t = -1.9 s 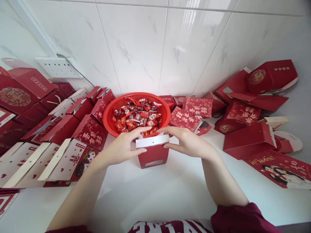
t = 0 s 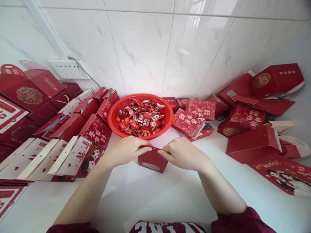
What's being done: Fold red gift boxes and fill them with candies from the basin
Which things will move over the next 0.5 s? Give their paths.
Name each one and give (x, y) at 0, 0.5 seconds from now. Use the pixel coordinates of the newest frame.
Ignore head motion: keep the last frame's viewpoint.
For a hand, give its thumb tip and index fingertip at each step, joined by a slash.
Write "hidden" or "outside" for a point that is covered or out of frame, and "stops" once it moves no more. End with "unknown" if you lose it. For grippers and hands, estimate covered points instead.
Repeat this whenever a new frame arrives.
left hand: (152, 148)/(151, 151) (165, 186)/(155, 151)
right hand: (159, 151)/(170, 160) (145, 163)/(157, 186)

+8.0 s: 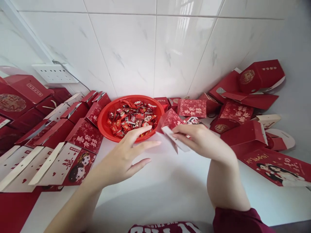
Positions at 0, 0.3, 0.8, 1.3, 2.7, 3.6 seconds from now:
red floral gift box: (172, 126) (165, 137) (167, 163) (156, 165) (145, 163) (141, 155)
left hand: (146, 157)/(157, 145) (150, 160)/(157, 154) (153, 181)/(160, 175) (148, 163)/(148, 157) (141, 171)/(152, 146) (139, 159)/(150, 141)
right hand: (175, 135)/(174, 139) (163, 153)/(167, 159) (173, 175)/(170, 178) (156, 150)/(152, 152) (158, 123)/(152, 122) (140, 127)/(136, 124)

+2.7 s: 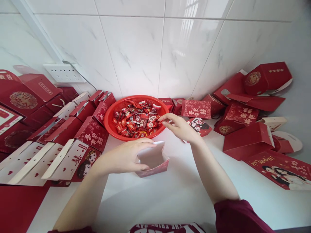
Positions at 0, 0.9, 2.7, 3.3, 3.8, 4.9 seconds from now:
red floral gift box: (153, 161) (148, 153) stops
red and white wrapped candy: hidden (145, 125) (144, 154) (144, 154) (144, 154) hidden
left hand: (148, 168)/(159, 144) (146, 156)/(157, 139) (148, 159)/(160, 141) (148, 158)/(161, 142) (148, 157)/(161, 142) (154, 157)/(163, 147)
right hand: (165, 122)/(159, 121) (145, 125)/(142, 123) (145, 133)/(151, 129) (149, 131)/(140, 126) (147, 128)/(137, 115) (155, 128)/(151, 123)

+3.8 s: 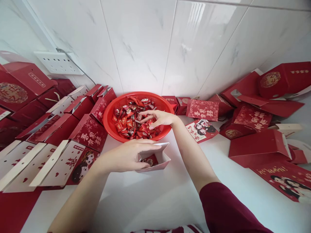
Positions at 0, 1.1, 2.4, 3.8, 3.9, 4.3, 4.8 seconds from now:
red wrapped candy: hidden (160, 130) (150, 163) hidden hidden hidden hidden
left hand: (151, 165)/(167, 148) (160, 167)/(169, 154) (150, 171)/(167, 151) (146, 167)/(169, 153) stops
right hand: (150, 130)/(139, 114) (162, 134)/(157, 127) (163, 120)/(158, 122) unknown

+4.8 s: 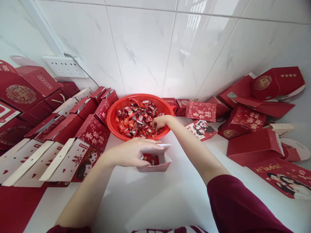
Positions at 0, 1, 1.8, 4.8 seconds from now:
red floral gift box: (155, 159) (163, 180) (165, 182) outside
red and gold wrapped candy: (155, 127) (160, 150) hidden hidden
left hand: (150, 163)/(170, 151) (152, 157)/(163, 152) (148, 158)/(152, 135) (94, 179)/(61, 174)
right hand: (156, 131)/(153, 130) (170, 133)/(166, 135) (165, 156)/(156, 137) (226, 125)/(218, 125)

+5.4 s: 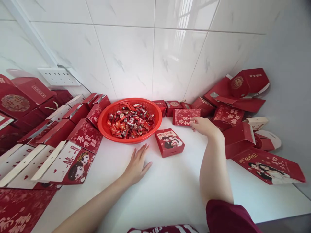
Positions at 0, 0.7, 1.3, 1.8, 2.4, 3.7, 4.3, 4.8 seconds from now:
red gift box with couple picture: (170, 142) (166, 153) (156, 158) (147, 157) (146, 158) (141, 154) (138, 156) (135, 157)
left hand: (150, 163)/(150, 146) (150, 162)/(151, 147) (141, 149)/(148, 142) (144, 158)/(145, 148) (146, 165)/(146, 147) (124, 152)/(142, 145) (131, 150)/(145, 144) (133, 153)/(145, 146)
right hand: (190, 123)/(189, 123) (169, 139)/(169, 137) (159, 143)/(158, 146) (154, 144)/(145, 147) (151, 151)/(145, 146) (159, 142)/(142, 139) (143, 125)/(140, 130) (137, 139)/(127, 139)

